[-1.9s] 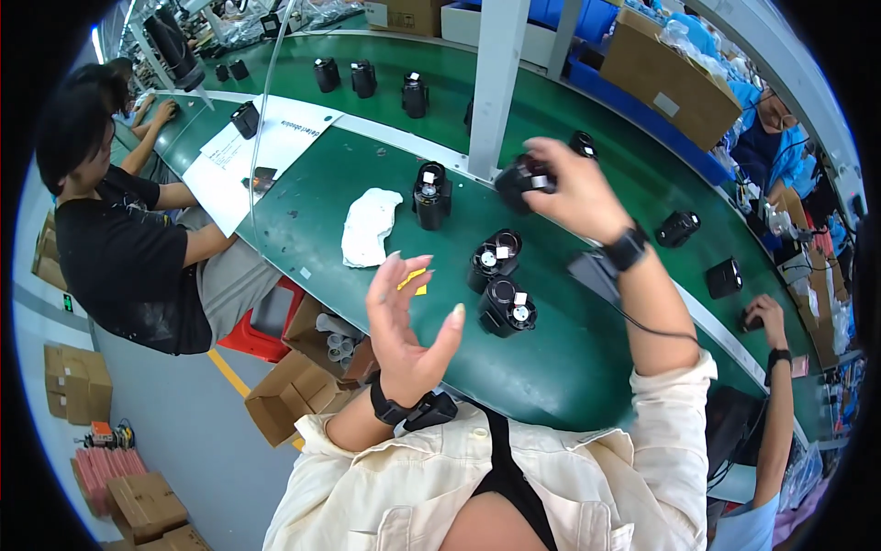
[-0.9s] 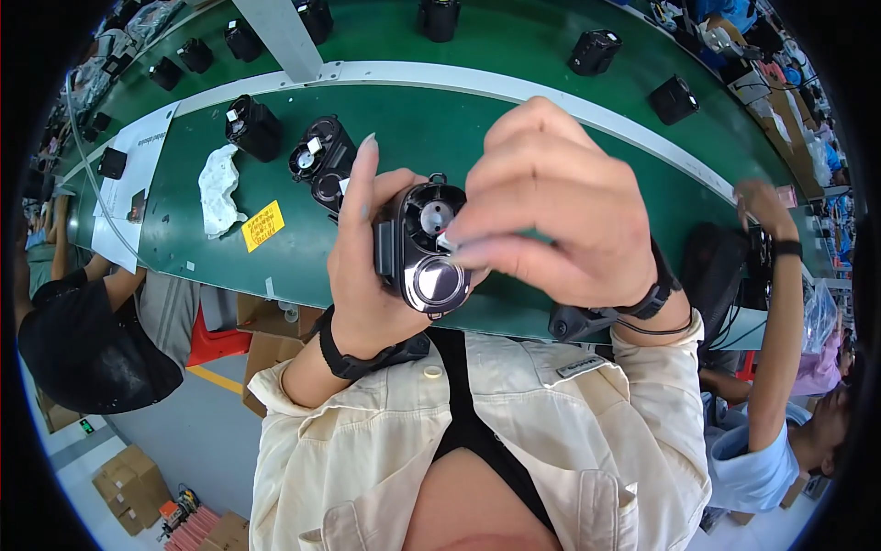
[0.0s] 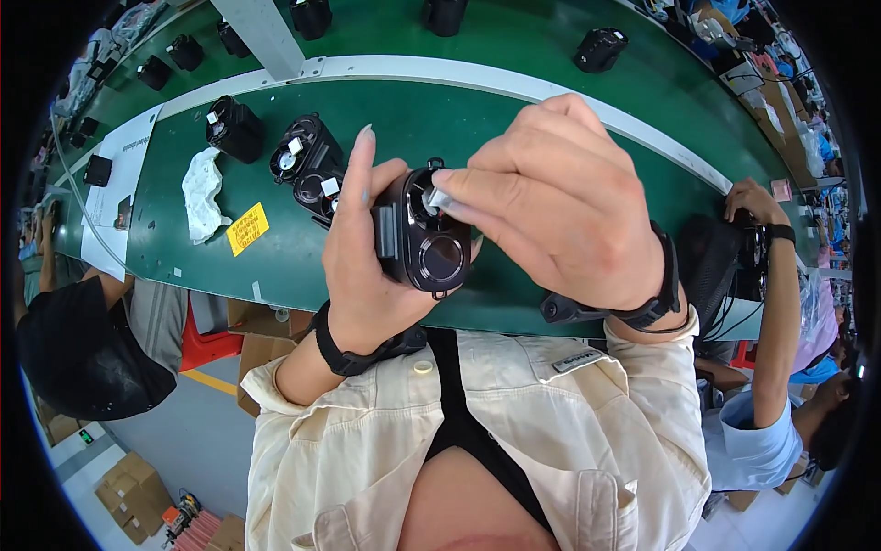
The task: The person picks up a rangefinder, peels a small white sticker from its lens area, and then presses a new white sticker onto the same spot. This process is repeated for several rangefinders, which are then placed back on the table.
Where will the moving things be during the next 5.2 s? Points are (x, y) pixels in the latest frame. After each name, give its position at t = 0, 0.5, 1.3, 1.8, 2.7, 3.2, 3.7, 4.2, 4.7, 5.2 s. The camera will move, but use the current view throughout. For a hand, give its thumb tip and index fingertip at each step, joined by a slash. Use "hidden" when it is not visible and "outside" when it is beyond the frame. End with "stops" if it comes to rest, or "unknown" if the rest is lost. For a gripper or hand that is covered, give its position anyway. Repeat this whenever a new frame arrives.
black rangefinder: (424, 231) (428, 239) (419, 227) (424, 222) (428, 228) (422, 229) (523, 95) (618, 51) (660, 74) (660, 74)
black rangefinder: (311, 17) (311, 17) (311, 17) (311, 17) (311, 17) (311, 17) (311, 17) (311, 17) (330, 11) (355, 6)
left hand: (469, 238)/(366, 125) (466, 241)/(368, 129) (451, 227)/(364, 129) (453, 225)/(369, 125) (474, 229)/(369, 119) (477, 225)/(349, 105) (491, 223)/(344, 88) (308, 234)/(169, 207) (280, 252)/(166, 227) (301, 270)/(172, 224)
right hand: (472, 213)/(462, 183) (468, 213)/(467, 189) (462, 223)/(437, 176) (475, 203)/(450, 167) (435, 202)/(383, 151) (443, 170)/(373, 151) (531, 52)/(481, 53) (593, 6)/outside (337, 13)/outside (344, 25)/outside

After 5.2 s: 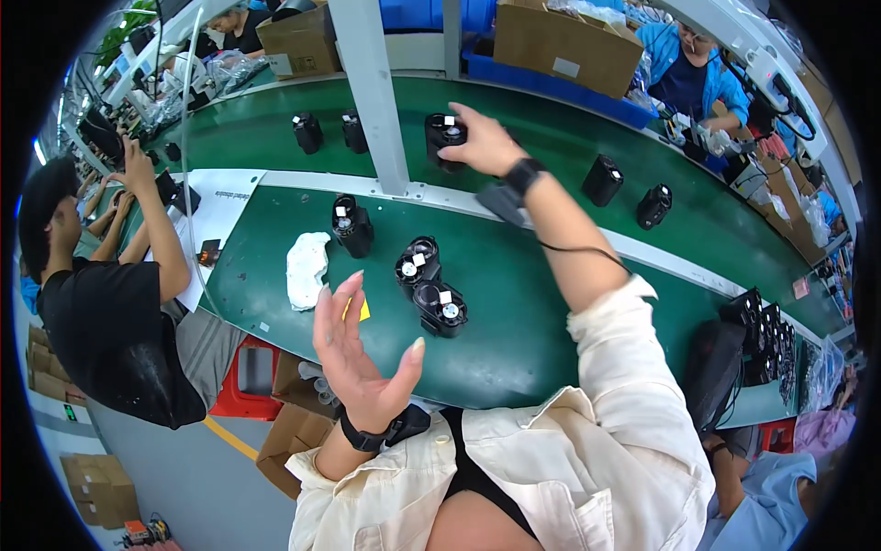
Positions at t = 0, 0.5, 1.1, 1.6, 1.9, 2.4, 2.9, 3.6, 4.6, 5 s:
black rangefinder: (445, 139) (518, 349) (525, 344) (520, 335) (518, 339) (512, 350) (513, 353) (508, 342) (502, 357) (490, 355)
left hand: (418, 348)/(327, 285) (523, 395)/(520, 295) (536, 352)/(497, 305) (523, 340)/(488, 305) (526, 345)/(491, 307) (518, 363)/(482, 316) (525, 366)/(492, 311) (519, 358)/(488, 303) (523, 336)/(482, 303) (511, 357)/(471, 310)
right hand: (443, 159)/(448, 111) (582, 377)/(554, 305) (536, 316)/(547, 310) (532, 314)/(543, 306) (531, 315)/(517, 300) (524, 332)/(496, 318) (526, 351)/(500, 317) (543, 342)/(541, 311) (544, 318)/(538, 307) (523, 346)/(525, 330)

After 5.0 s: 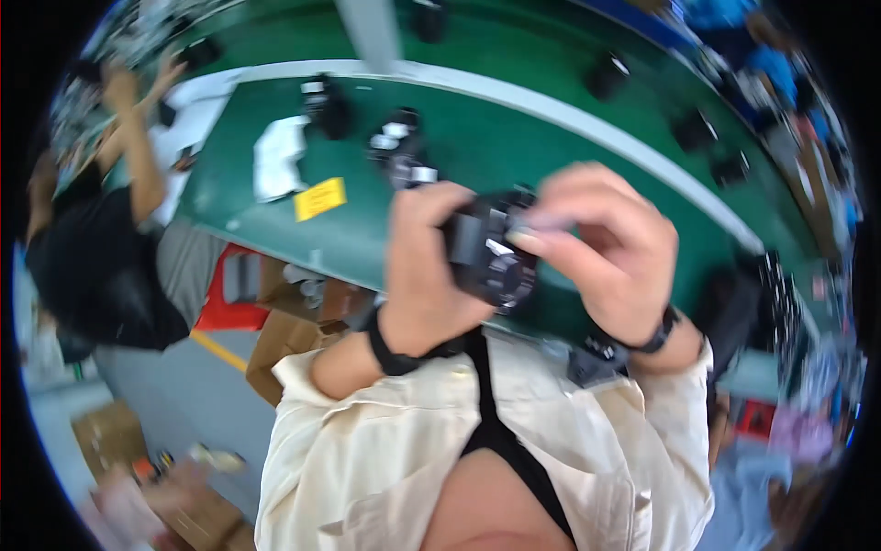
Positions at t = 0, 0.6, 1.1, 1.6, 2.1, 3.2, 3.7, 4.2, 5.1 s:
black rangefinder: (491, 251) (554, 247) (571, 229) (579, 224) (597, 228) (533, 252) (534, 252) (530, 246) (547, 244)
left hand: (518, 263)/(476, 194) (530, 272)/(491, 194) (529, 266)/(493, 182) (530, 270)/(496, 188) (542, 275)/(510, 179) (543, 306)/(530, 209) (541, 300)/(535, 207) (532, 297)/(533, 209) (533, 301)/(533, 209)
right hand: (535, 247)/(540, 226) (557, 231)/(562, 216) (554, 211)/(554, 172) (549, 204)/(518, 179) (563, 200)/(523, 175) (544, 274)/(539, 233) (560, 264)/(555, 224) (546, 277)/(545, 236) (530, 242)/(492, 180)

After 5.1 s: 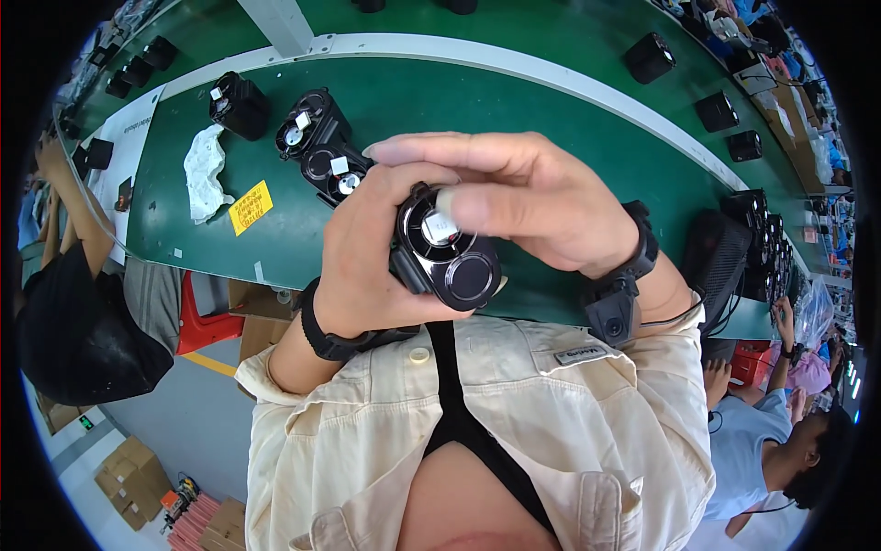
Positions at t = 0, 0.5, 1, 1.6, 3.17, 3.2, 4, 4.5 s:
black rangefinder: (445, 249) (448, 234) (515, 151) (639, 28) stops
black rangefinder: (460, 6) (460, 6) (460, 6) (460, 6) (481, 237) (479, 233) (462, 207) (479, 210)
left hand: (475, 284)/(447, 178) (477, 263)/(454, 166) (500, 223)/(451, 97) (359, 228)/(241, 163) (480, 240)/(436, 135) (480, 239)/(435, 134) (481, 234)/(427, 130) (489, 242)/(437, 135)
right hand: (444, 228)/(384, 158) (444, 204)/(387, 136) (491, 109)/(452, 52) outside (515, 223)/(520, 187) (512, 216)/(518, 181) (517, 182)/(507, 149) (528, 185)/(523, 151)

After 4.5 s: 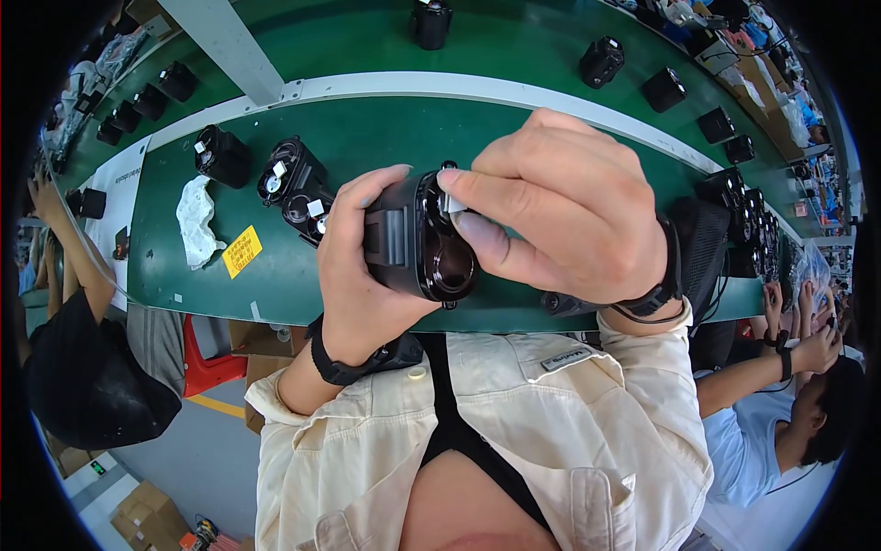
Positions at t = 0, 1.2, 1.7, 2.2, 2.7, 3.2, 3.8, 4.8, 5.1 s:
black rangefinder: (421, 237) (413, 241) (410, 233) (407, 226) (396, 221) (407, 220) (406, 221) (402, 244) (406, 248)
left hand: (458, 263)/(397, 171) (451, 248)/(382, 167) (453, 237)/(381, 160) (448, 233)/(375, 160) (447, 247)/(374, 162) (452, 253)/(385, 164) (455, 249)/(380, 155) (450, 251)/(377, 168) (449, 256)/(381, 177)
right hand: (479, 207)/(463, 178) (423, 219)/(367, 183) (455, 189)/(428, 131) (449, 216)/(441, 185) (453, 201)/(424, 168) (413, 171)/(372, 159) (415, 168)/(367, 169) (411, 195)/(354, 179) (407, 218)/(356, 181)

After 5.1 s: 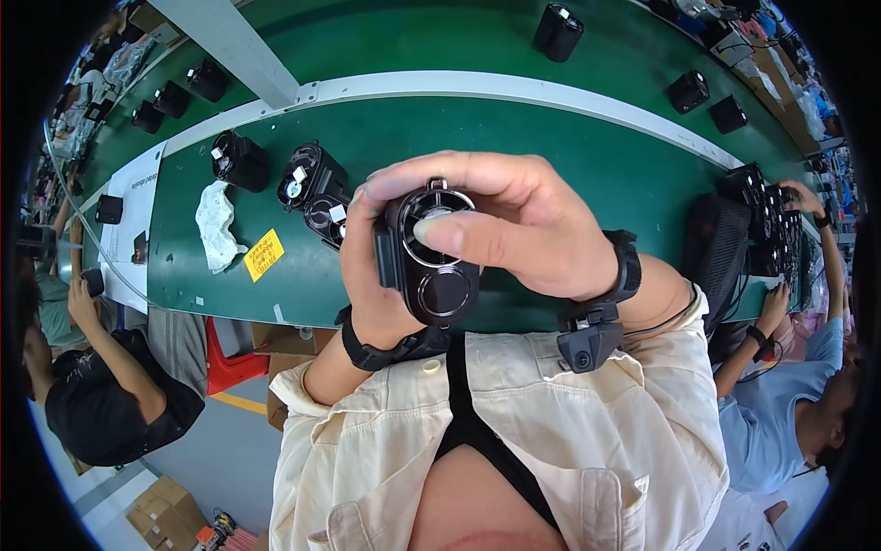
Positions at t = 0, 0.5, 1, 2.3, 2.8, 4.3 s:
black rangefinder: (429, 253) (422, 234) (426, 231) (453, 240) (430, 237) (469, 161)
left hand: (473, 260)/(403, 183) (470, 243)/(394, 168) (460, 235)/(384, 169) (475, 253)/(413, 166) (471, 243)/(401, 170) (511, 226)/(419, 126)
right hand: (431, 227)/(379, 190) (451, 190)/(421, 147) (474, 217)/(460, 183) (497, 214)/(492, 190) (475, 239)/(462, 197) (476, 92)/(429, 76)

